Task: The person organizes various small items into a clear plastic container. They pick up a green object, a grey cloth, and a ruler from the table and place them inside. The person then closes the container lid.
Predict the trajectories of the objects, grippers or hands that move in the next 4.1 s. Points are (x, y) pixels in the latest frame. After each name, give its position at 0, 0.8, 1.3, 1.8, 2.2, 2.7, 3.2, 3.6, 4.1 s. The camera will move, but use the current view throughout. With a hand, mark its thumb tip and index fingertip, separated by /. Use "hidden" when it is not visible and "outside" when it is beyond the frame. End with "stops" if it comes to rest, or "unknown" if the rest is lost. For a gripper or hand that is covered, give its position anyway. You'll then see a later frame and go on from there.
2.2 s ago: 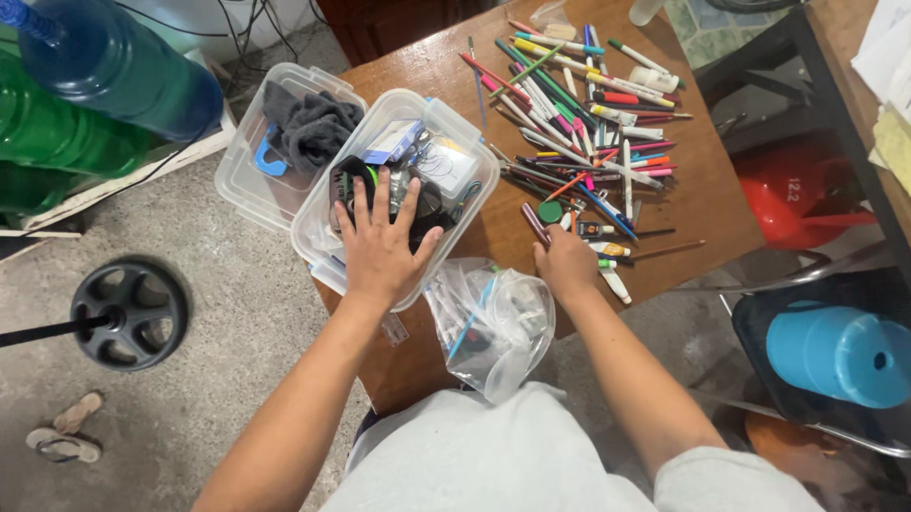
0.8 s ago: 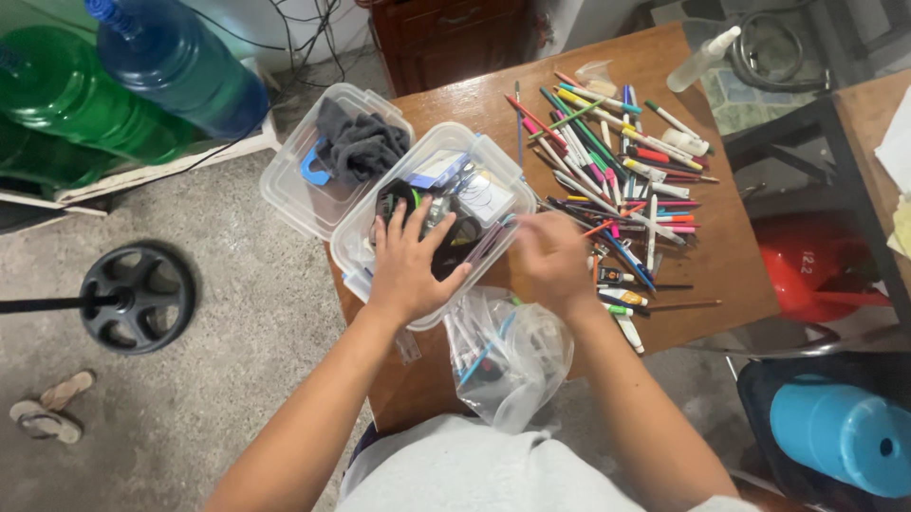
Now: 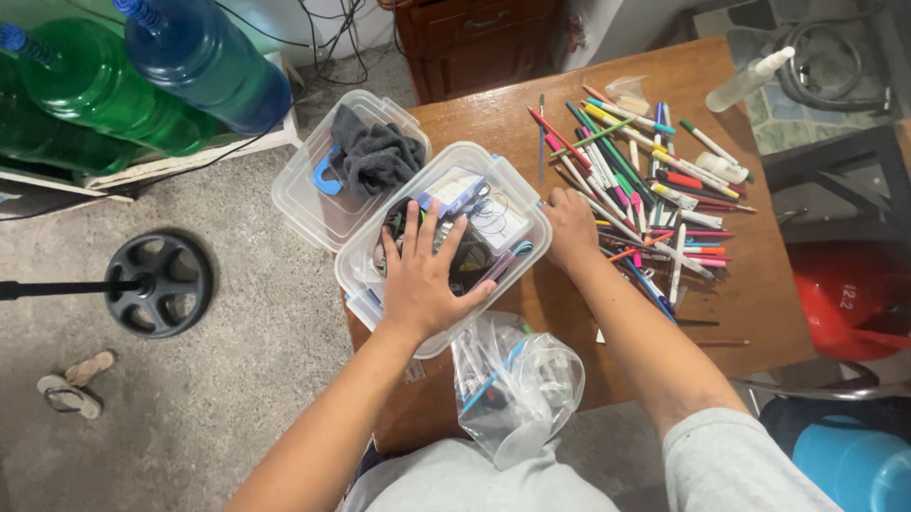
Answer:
dark-handled paintbrush: hidden hidden hidden hidden (545, 168) (600, 170) (553, 204) (425, 210) hidden
left hand: (490, 288)/(462, 220) (493, 290)/(455, 213) (491, 287)/(457, 215) (491, 287)/(457, 215) (491, 288)/(457, 216) (520, 261)/(525, 237) (504, 290)/(517, 268) (416, 260)/(394, 226) (436, 249)/(415, 206)
right hand: (537, 225)/(540, 218) (510, 264)/(497, 254) (555, 208)/(567, 201) (535, 200)/(544, 197) (549, 161)/(551, 160) (645, 155)/(638, 158) (601, 182)/(592, 185) (437, 191)/(443, 186) (456, 210)/(458, 194)

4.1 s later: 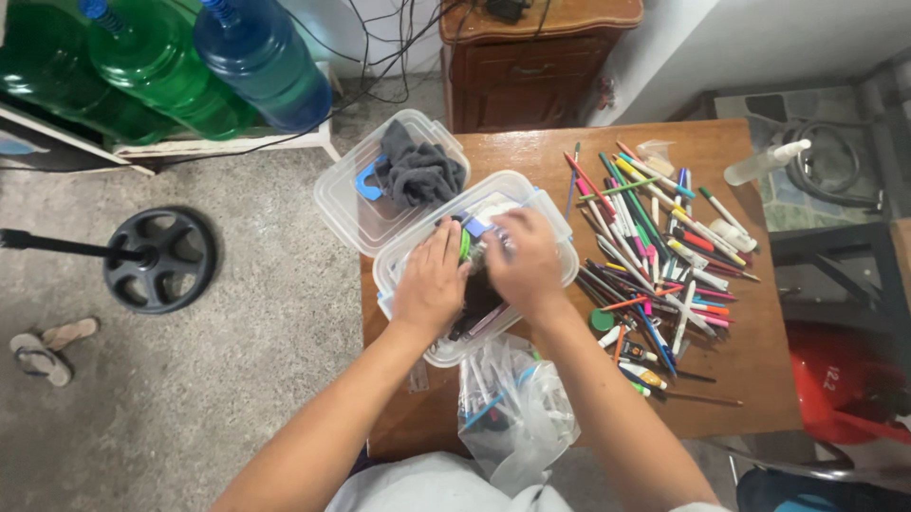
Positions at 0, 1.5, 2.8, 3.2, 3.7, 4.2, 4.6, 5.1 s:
thin blue paintbrush: (572, 182) (566, 208) (458, 232) (456, 221) stops
left hand: (466, 268)/(453, 224) (485, 284)/(445, 219) (449, 268)/(449, 262) (431, 250)/(436, 245) (421, 281)/(376, 242) (450, 326)/(399, 298) (438, 308)/(413, 302) (435, 324)/(417, 315)
right hand: (493, 234)/(497, 219) (581, 233)/(584, 246) (537, 265)/(540, 243) (519, 270)/(523, 254) (566, 268)/(604, 246) (508, 289)/(555, 248) (519, 290)/(552, 263) (534, 296)/(530, 290)

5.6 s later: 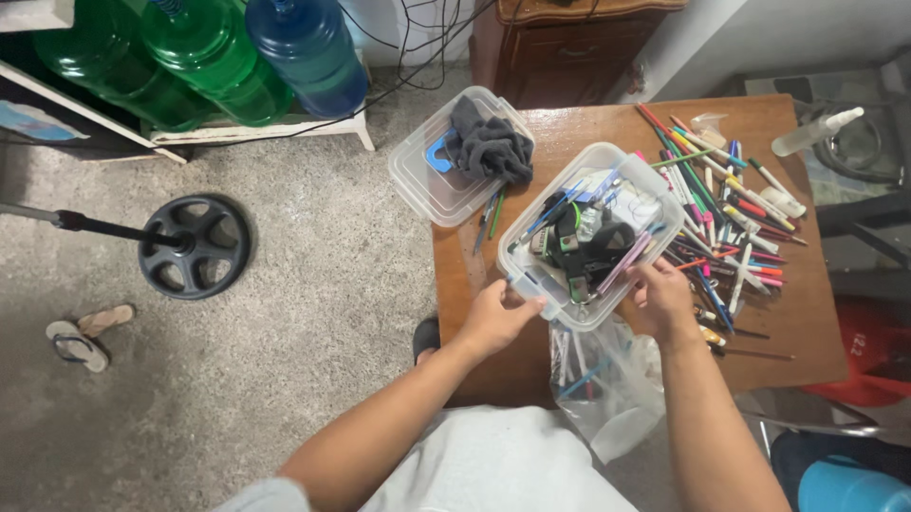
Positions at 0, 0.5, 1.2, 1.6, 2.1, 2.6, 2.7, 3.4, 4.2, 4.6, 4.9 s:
grey cloth: (488, 145) (488, 145) (488, 145) (488, 145) (488, 145) (492, 149) (485, 141) (509, 183) (546, 202) (580, 194) (590, 210)
blue flat paintbrush: (483, 228) (487, 216) (499, 216) (556, 226) (528, 201) (516, 212) (515, 203) hidden hidden hidden hidden
left hand: (541, 300)/(525, 298) (489, 245)/(470, 237) (493, 250)/(481, 255) (554, 243)/(547, 228) (511, 221)/(530, 191) (483, 140)/(484, 133) (486, 137)/(489, 135) (497, 88)/(506, 121) (559, 126)/(560, 158) (578, 153)/(569, 179) (578, 205)/(564, 218)
right hand: (633, 265)/(630, 258) (642, 275)/(652, 262) (576, 304)/(580, 292) (571, 229)/(565, 240) (534, 212)/(540, 225) (534, 211)/(531, 222) (529, 204)/(523, 210) (482, 181)/(463, 186) (525, 190)/(501, 198) (539, 213)/(537, 219) (581, 200)/(580, 212)

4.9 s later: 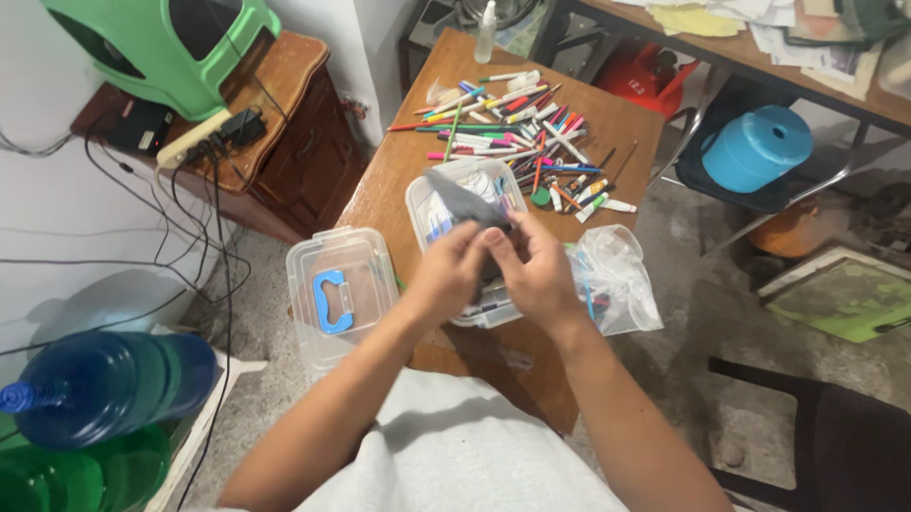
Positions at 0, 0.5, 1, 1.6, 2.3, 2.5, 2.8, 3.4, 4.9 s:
grey cloth: (474, 220) (479, 223) (483, 269) (471, 253) (472, 251) (460, 249) (473, 255) (461, 248) (477, 248)
left hand: (486, 233)/(486, 247) (500, 250)/(487, 268) (497, 253)/(503, 277) (450, 250)/(464, 241) (464, 258)/(473, 261) (451, 243)/(465, 242) (439, 238)/(465, 247) (434, 230)/(458, 241) (464, 259)/(483, 255)
right hand: (492, 232)/(494, 236) (515, 222)/(502, 236) (536, 212)/(517, 222) (523, 244)/(502, 241) (474, 283)/(473, 291) (469, 280)/(464, 285) (474, 281)/(466, 298) (468, 283)/(467, 292) (471, 297)/(479, 286)

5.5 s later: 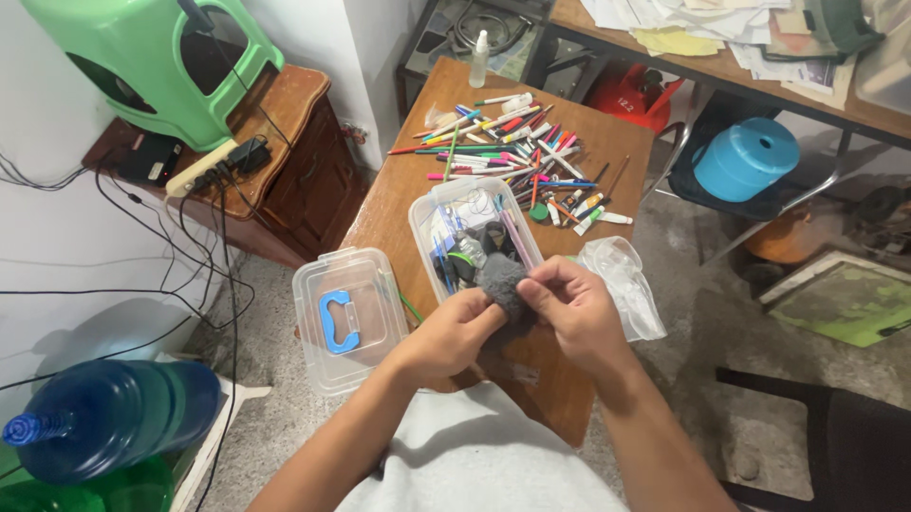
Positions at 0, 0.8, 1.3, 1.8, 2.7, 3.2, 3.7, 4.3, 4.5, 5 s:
grey cloth: (503, 287) (453, 302) (414, 225) (445, 248) (520, 296) (518, 292) (523, 288) (519, 285) (467, 303) (470, 319)
green paintbrush: (408, 306) (408, 306) (408, 306) (405, 304) (402, 302) (412, 302) (410, 270) (421, 267) (443, 257) (431, 240)
blue flat paintbrush: hidden (562, 269) (515, 295) (480, 293) stops
left hand: (511, 308)/(525, 324) (434, 274)/(439, 289) (399, 217)/(415, 219) (441, 249)/(460, 246) (429, 324)/(432, 321) (439, 334)/(450, 325) (427, 306)/(442, 284) (404, 238)/(409, 229) (449, 249)/(454, 242) (426, 215)/(431, 217)
right hand: (528, 285)/(527, 287) (624, 245)/(619, 250) (540, 291)/(544, 281) (506, 300)/(512, 269) (542, 289)/(542, 293) (544, 290)/(544, 289) (549, 287)/(548, 287) (540, 279)/(524, 261) (463, 283)/(454, 265) (475, 294)/(455, 307)

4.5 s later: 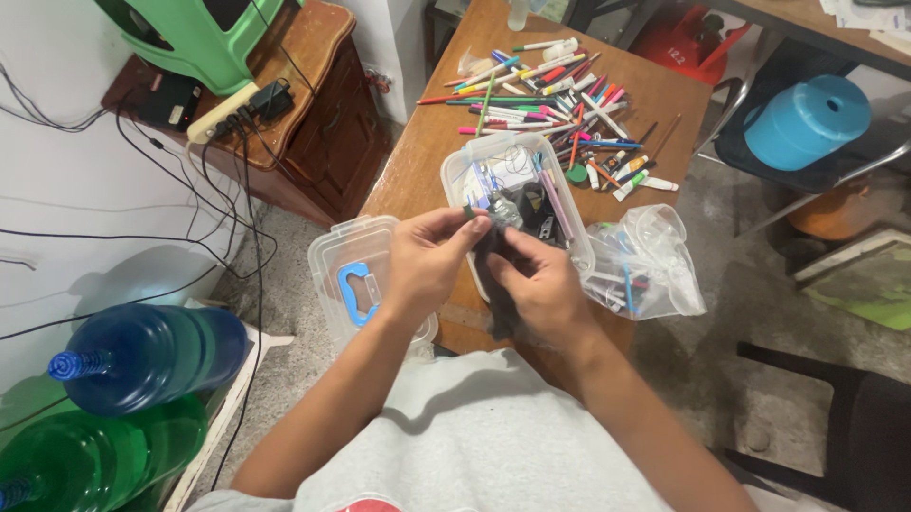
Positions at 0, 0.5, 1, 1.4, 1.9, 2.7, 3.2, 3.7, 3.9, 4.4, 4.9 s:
grey cloth: (497, 282) (500, 300) (553, 291) (518, 311) (555, 260) (605, 230) (610, 243) (589, 248) (567, 255) (558, 269) (515, 305)
green paintbrush: (475, 235) (464, 216) (450, 227) (513, 287) (589, 247) (591, 283) (587, 279) (599, 260) (601, 247) (604, 244) hidden
left hand: (480, 223)/(486, 215) (457, 185)/(462, 187) (427, 157)/(439, 165) (548, 227)/(555, 227) (554, 282)/(534, 293) (567, 299)/(557, 318) (563, 302)/(546, 324) (565, 292)/(556, 309) (560, 282)/(557, 310) (573, 292)/(571, 321) (527, 224)/(541, 234)
right hand: (493, 260)/(484, 240) (507, 274)/(484, 286) (582, 289)/(557, 283) (525, 286)/(511, 280) (581, 260)/(563, 251) (666, 219)/(631, 221) (659, 219)/(617, 225) (630, 237)/(586, 241) (615, 245)/(574, 245) (597, 264)/(557, 262) (537, 290)/(519, 314)

